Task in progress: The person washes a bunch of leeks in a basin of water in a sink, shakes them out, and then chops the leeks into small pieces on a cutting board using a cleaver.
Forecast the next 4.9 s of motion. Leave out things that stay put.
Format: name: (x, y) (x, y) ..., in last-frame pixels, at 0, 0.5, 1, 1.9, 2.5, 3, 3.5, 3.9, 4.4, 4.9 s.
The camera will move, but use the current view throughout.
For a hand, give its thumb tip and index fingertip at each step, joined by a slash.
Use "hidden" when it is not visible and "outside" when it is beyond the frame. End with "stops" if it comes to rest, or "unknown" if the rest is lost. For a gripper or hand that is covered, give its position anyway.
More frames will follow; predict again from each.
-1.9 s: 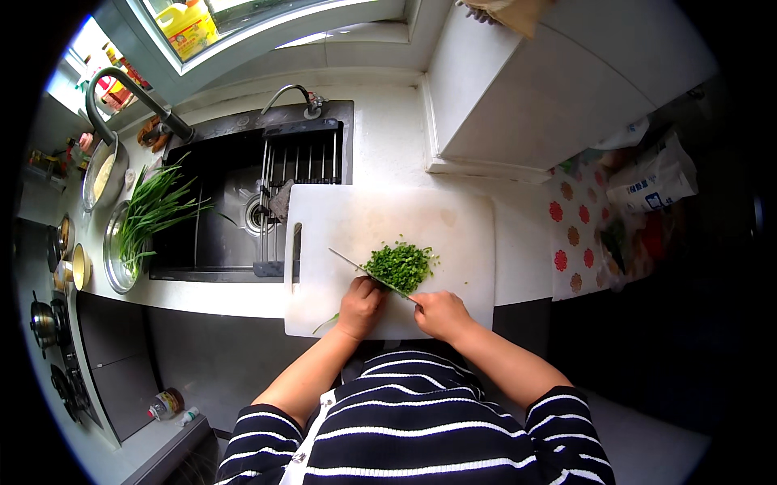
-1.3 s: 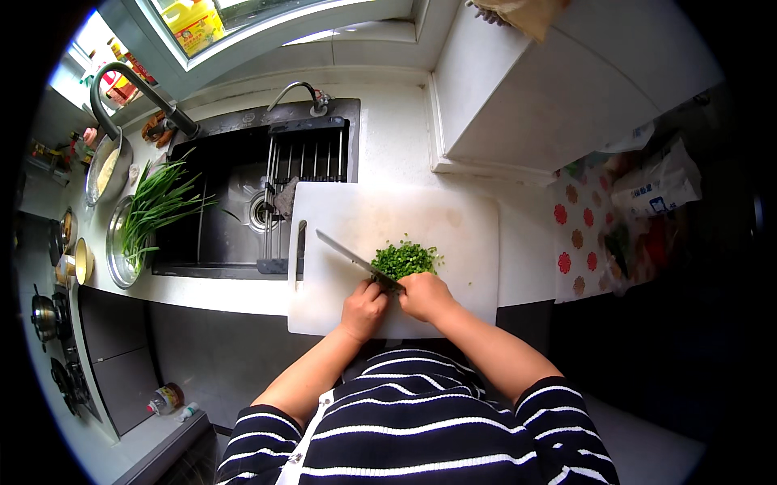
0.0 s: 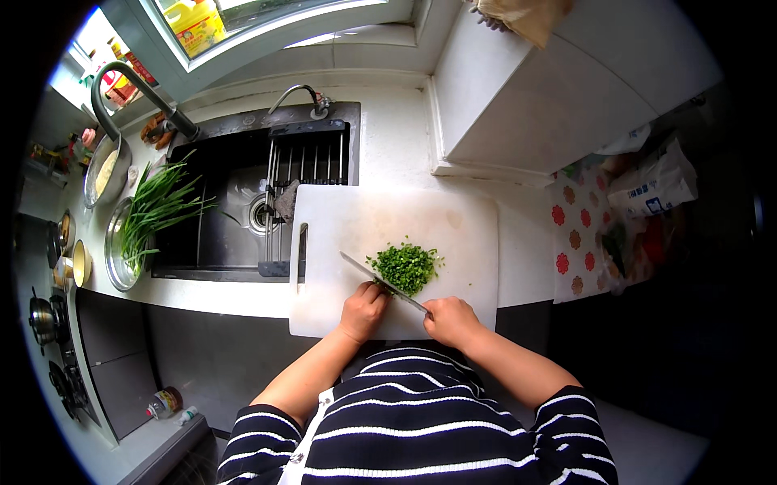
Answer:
steel cleaver with wooden handle: (387, 285) (364, 267) (390, 279) (387, 281) (378, 265) (383, 280) (371, 263) (379, 281) (363, 267) (374, 283)
right hand: (428, 316)/(425, 314) (401, 296)/(401, 296) (427, 311)/(423, 309) (424, 313)/(424, 312) (411, 299)/(408, 298) (422, 313)/(419, 313) (403, 296)/(402, 295) (418, 312)/(415, 311) (398, 298)/(398, 297) (415, 314)/(414, 315)

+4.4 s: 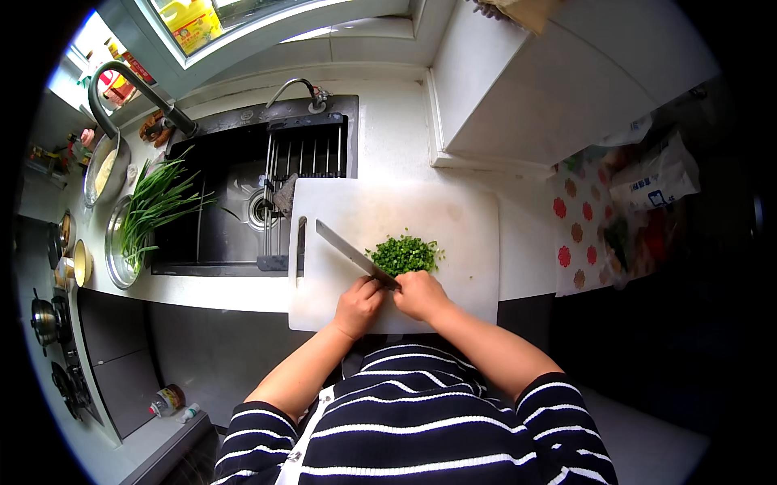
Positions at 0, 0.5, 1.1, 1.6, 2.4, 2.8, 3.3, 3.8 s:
steel cleaver with wooden handle: (363, 261) (374, 276) (380, 255) (378, 269) (374, 274) (356, 260) (371, 278) (372, 252)
right hand: (398, 291)/(398, 290) (416, 307)/(415, 308) (413, 292)/(411, 291) (418, 302)/(417, 302) (416, 307)/(415, 306) (396, 293)/(397, 291) (413, 309)/(412, 307) (404, 288)/(402, 287)

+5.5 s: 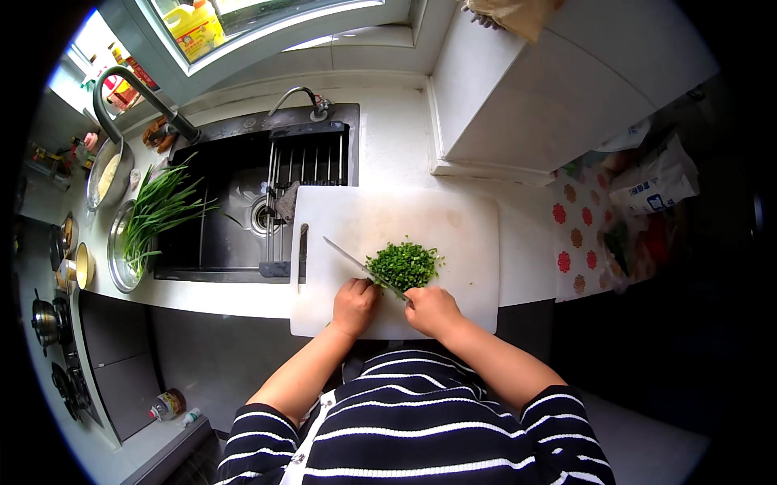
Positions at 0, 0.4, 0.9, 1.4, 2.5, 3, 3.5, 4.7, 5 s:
steel cleaver with wooden handle: (368, 270) (362, 258) (374, 270) (358, 270) (366, 267) (372, 250) (365, 267) (370, 261) (365, 256)
right hand: (409, 303)/(409, 303) (393, 289)/(396, 291) (410, 304)/(408, 305) (397, 302)/(399, 302) (402, 300)/(404, 301) (400, 289)/(403, 289) (398, 301)/(400, 301) (402, 297)/(405, 298) (397, 294)/(400, 293)

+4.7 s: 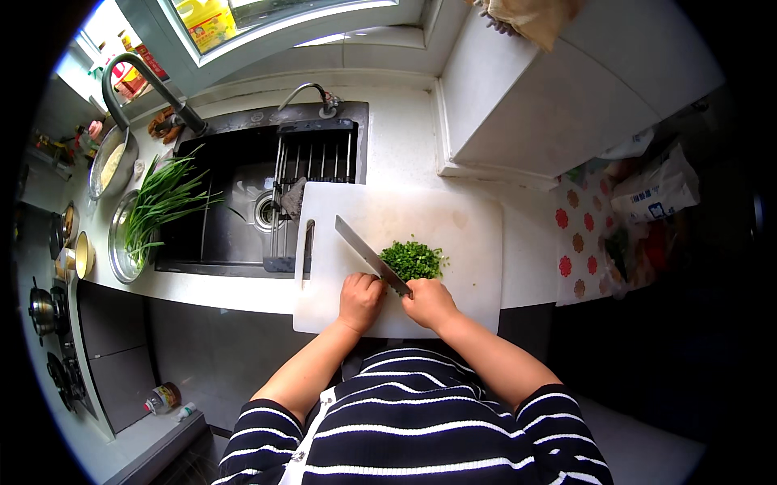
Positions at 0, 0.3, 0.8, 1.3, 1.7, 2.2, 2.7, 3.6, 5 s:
steel cleaver with wooden handle: (375, 259) (370, 254) (374, 258) (375, 252) (366, 254) (364, 265) (373, 254) (370, 258) (372, 242)
right hand: (406, 296)/(409, 297) (400, 292)/(403, 292) (406, 296)/(408, 296) (404, 292)/(408, 294) (397, 291)/(401, 293) (396, 299)/(399, 300) (405, 292)/(407, 294) (402, 293)/(404, 294) (398, 282)/(400, 283)

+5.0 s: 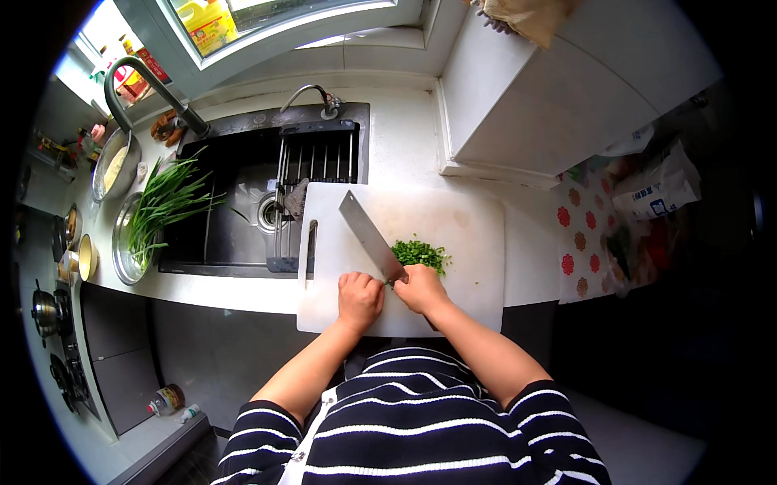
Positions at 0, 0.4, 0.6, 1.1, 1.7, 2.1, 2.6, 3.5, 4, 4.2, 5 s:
steel cleaver with wooden handle: (374, 241) (374, 254) (375, 244) (371, 247) (370, 250) (369, 247) (370, 249) (363, 255) (362, 254) (366, 252) (431, 237)
bunch of green leeks: (386, 284) (385, 285) (385, 284) (384, 285) (380, 286) (378, 288) (375, 288) (375, 289) (376, 288) (412, 259) (397, 257)
left hand: (380, 288)/(380, 286) (380, 290)/(378, 289) (379, 290)/(377, 290) (379, 290)/(379, 290) (375, 291)/(374, 291) (373, 293)/(371, 293) (370, 294)/(368, 293) (367, 296)/(364, 295) (371, 293)/(370, 292) (372, 293)/(370, 292) (416, 276)/(397, 263)
right hand: (400, 282)/(402, 282) (404, 291)/(408, 293) (400, 284)/(403, 286) (398, 285)/(401, 286) (399, 289)/(402, 291) (396, 286)/(400, 287) (398, 289)/(400, 291) (392, 293)/(396, 294) (392, 289)/(394, 289) (396, 292)/(398, 291) (434, 290)/(433, 297)

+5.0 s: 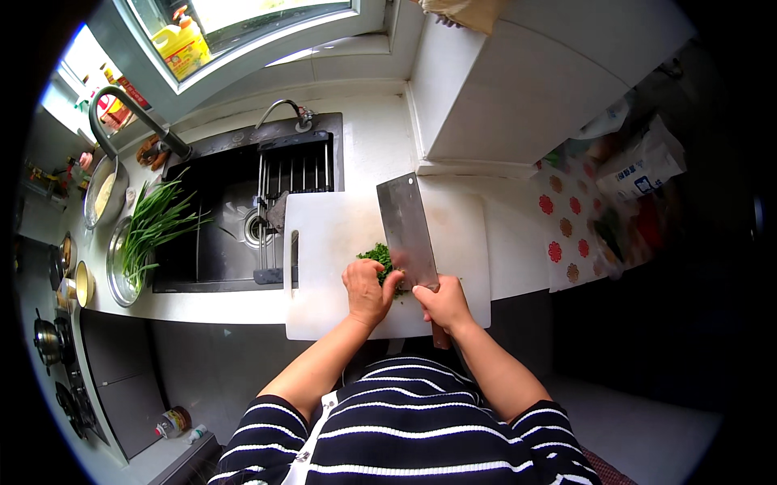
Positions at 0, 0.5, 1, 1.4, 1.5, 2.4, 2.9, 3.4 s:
steel cleaver with wooden handle: (409, 236) (423, 244) (384, 288) (409, 256) (413, 251) (427, 280) (428, 302) (424, 296)
bunch of green leeks: (379, 259) (394, 266) (394, 264) (413, 245) (417, 240) (414, 237) stops
left hand: (399, 276)/(379, 265) (381, 268)/(371, 264) (317, 279)/(309, 274) (344, 290)/(334, 283) (345, 290)/(335, 282) (407, 269)/(386, 246) (441, 259)/(412, 236) (416, 265)/(390, 239)
right hand: (417, 288)/(417, 295) (437, 294)/(438, 297) (418, 320)/(416, 319) (439, 293)/(438, 292) (441, 291)/(440, 290) (460, 280)/(457, 274) (453, 284)/(455, 282) (465, 283)/(462, 279)

